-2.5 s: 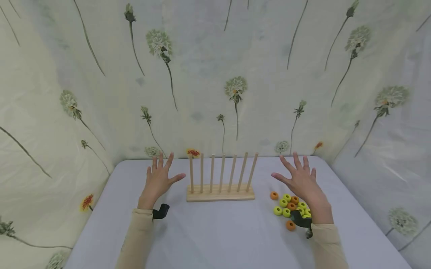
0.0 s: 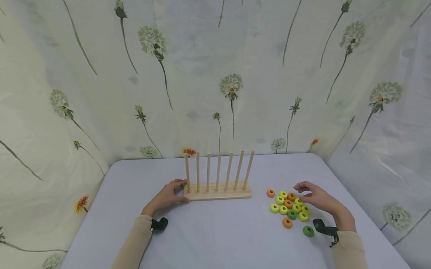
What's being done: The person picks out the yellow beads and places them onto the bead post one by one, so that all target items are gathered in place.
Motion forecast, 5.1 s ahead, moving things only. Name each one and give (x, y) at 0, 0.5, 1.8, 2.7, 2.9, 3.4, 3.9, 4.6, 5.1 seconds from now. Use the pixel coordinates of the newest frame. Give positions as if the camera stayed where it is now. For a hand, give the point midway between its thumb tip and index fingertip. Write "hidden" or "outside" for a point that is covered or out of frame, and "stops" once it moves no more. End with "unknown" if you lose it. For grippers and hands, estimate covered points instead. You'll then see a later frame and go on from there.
yellow bead: (298, 202) (298, 202) (298, 201) (301, 196) (302, 193) (302, 187) (294, 185) (280, 183) (277, 174)
right hand: (300, 191) (303, 199) (303, 200) (304, 194) (304, 192) (305, 186) (297, 183) (284, 181) (280, 172)

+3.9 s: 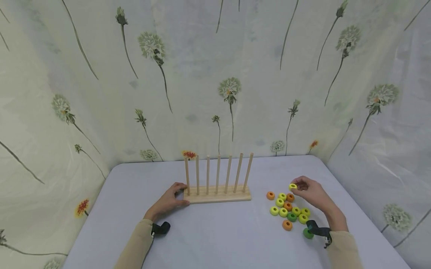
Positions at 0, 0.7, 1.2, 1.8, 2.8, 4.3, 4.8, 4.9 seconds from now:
yellow bead: (293, 187) (279, 185) (276, 176) (267, 159) (254, 150) (252, 154) (243, 190) (243, 190)
right hand: (296, 185) (284, 183) (279, 174) (271, 158) (260, 150) (257, 154) stops

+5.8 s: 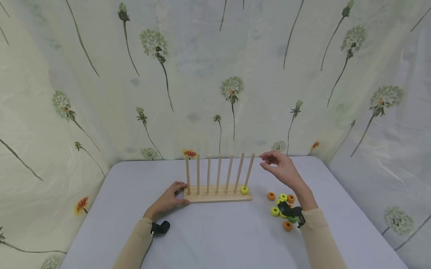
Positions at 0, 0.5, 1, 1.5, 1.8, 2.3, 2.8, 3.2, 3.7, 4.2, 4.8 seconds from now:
right hand: (267, 160) (278, 167) (292, 177) (306, 188) (312, 197) (313, 206) (311, 210) stops

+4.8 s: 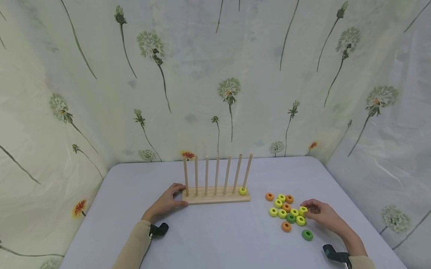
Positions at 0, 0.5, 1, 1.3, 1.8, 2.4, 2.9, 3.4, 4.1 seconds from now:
yellow bead: (303, 210) (301, 207) (291, 199) (285, 191) (274, 172) (265, 159) (259, 154) (255, 151) (250, 152)
right hand: (307, 208) (304, 204) (295, 197) (290, 188) (280, 171) (272, 159) (266, 154) (263, 151) (259, 152)

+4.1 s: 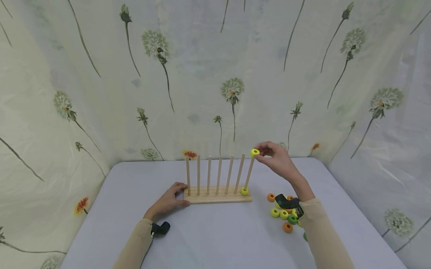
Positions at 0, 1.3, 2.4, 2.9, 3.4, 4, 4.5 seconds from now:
yellow bead: (255, 152) (249, 187) stops
right hand: (262, 152) (259, 157) (266, 161) (278, 172) (292, 184) (306, 202) (309, 212)

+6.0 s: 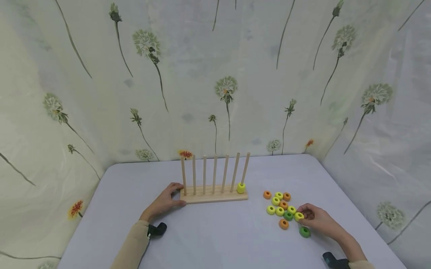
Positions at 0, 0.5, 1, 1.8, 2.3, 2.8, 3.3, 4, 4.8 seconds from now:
yellow bead: (299, 217) (300, 215) (301, 213) (292, 202) (279, 190) (270, 171) (262, 155) (252, 150) (249, 152)
right hand: (303, 213) (303, 211) (305, 210) (296, 199) (284, 187) (274, 170) (267, 154) (259, 150) (254, 152)

